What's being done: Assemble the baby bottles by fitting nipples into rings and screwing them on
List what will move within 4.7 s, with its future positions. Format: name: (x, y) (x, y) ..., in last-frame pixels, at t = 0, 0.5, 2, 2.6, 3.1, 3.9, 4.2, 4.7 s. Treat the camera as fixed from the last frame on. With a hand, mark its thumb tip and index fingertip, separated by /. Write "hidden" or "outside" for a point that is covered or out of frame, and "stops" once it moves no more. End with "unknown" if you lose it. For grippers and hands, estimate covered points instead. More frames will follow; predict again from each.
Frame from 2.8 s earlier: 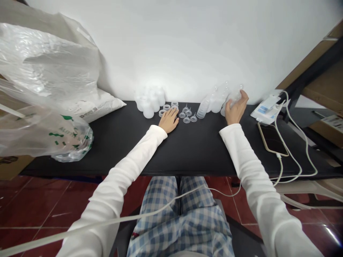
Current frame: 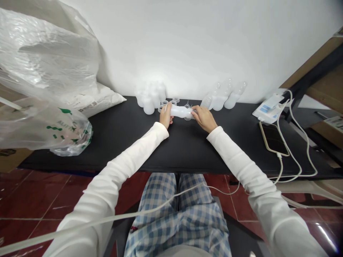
translucent baby bottle body: (177, 111) (178, 108) (154, 103) stops
clear bottle top with ring, nipple and cap: (192, 113) (196, 108) (196, 108) (188, 113) (187, 113) (180, 116) stops
left hand: (171, 100)/(173, 108) (168, 98)/(173, 107) (158, 113)/(149, 105) (157, 112)/(150, 106) (186, 112)/(181, 117) (177, 110)/(174, 118) stops
right hand: (191, 112)/(190, 110) (199, 111)/(192, 105) (194, 112)/(195, 102) (186, 118)/(185, 108) (181, 119)/(183, 109) (186, 120)/(176, 119) (185, 121)/(177, 123) (181, 118)/(182, 113)

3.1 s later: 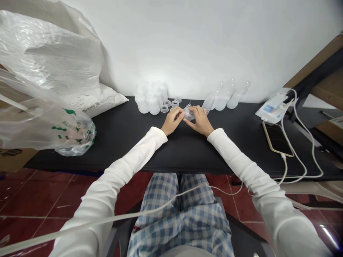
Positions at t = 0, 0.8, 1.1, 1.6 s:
clear bottle top with ring, nipple and cap: (189, 114) (182, 116) stops
left hand: (188, 112)/(184, 117) (180, 110)/(176, 118) stops
right hand: (183, 119)/(185, 109) (188, 120)/(178, 119) (187, 121)/(179, 123) (183, 119)/(184, 113)

